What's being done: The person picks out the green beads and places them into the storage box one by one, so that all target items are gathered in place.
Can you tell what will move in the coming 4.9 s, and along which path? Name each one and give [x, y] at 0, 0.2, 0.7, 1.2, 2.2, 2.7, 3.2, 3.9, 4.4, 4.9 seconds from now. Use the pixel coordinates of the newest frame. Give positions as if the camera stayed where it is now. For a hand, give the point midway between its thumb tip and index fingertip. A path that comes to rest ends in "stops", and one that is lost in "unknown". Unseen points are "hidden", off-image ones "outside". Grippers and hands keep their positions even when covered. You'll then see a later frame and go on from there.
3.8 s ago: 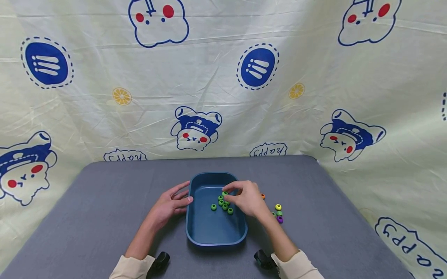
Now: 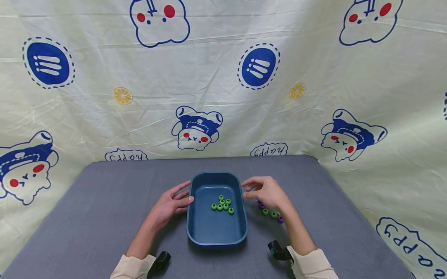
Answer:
green bead: [265, 212] [265, 212] [265, 212] [265, 212] [265, 212] [265, 212] [265, 211] [257, 199] [249, 191] [241, 188]
right hand: [250, 190] [254, 190] [262, 192] [270, 200] [274, 211] [272, 212] [272, 211] [264, 199] [256, 192] [247, 188]

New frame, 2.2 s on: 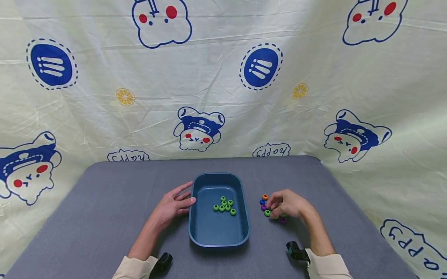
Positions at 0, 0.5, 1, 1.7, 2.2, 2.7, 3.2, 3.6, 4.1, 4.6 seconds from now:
green bead: [267, 213] [267, 213] [267, 213] [260, 201] [251, 193] [243, 189] [232, 195] [229, 200] [228, 205] [227, 207]
right hand: [276, 212] [275, 213] [274, 212] [266, 200] [258, 193] [249, 189] [239, 194] [235, 199] [233, 204] [233, 206]

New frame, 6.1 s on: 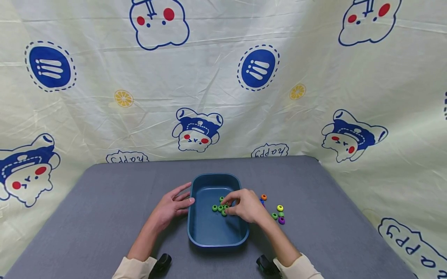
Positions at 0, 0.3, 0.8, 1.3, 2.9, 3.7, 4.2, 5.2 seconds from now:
right hand: [231, 206] [233, 205] [238, 199] [250, 192] [288, 208] [287, 213] [286, 213] [286, 209]

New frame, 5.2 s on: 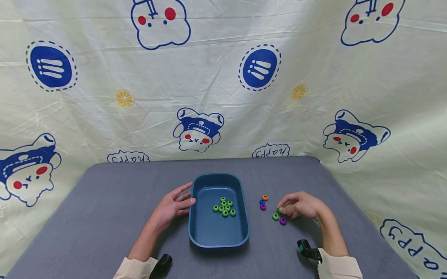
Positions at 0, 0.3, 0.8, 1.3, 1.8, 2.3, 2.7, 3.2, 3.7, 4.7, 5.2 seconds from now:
light green bead: [281, 209] [281, 209] [277, 205] [268, 197] [259, 193] [247, 192] [242, 194] [235, 200] [232, 206] [232, 210] [231, 211]
right hand: [288, 209] [287, 208] [282, 203] [275, 196] [265, 192] [253, 192] [248, 194] [242, 199] [238, 206] [238, 210] [238, 211]

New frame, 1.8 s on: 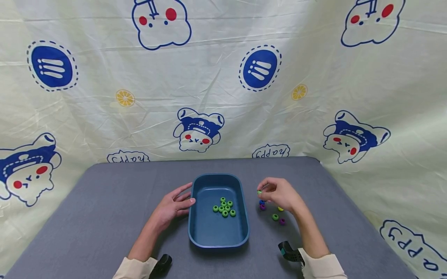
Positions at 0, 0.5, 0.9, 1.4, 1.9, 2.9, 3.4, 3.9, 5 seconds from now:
light green bead: [259, 193] [247, 193] [242, 194] [235, 200] [232, 207] [231, 211] [231, 211] [231, 219] [231, 219]
right hand: [265, 193] [252, 192] [248, 194] [242, 200] [238, 206] [238, 211] [238, 212] [237, 211] [249, 200]

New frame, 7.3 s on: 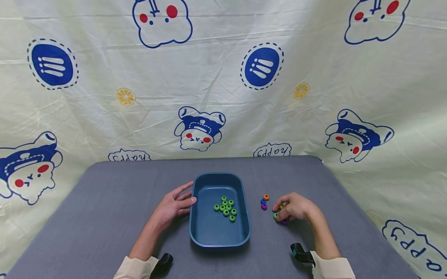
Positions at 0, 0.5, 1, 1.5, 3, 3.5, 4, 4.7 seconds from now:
green bead: [276, 215] [275, 216] [274, 211] [269, 206] [251, 195] [243, 196] [236, 197] [229, 204]
right hand: [283, 214] [283, 216] [282, 212] [276, 207] [258, 195] [250, 195] [242, 197] [236, 204]

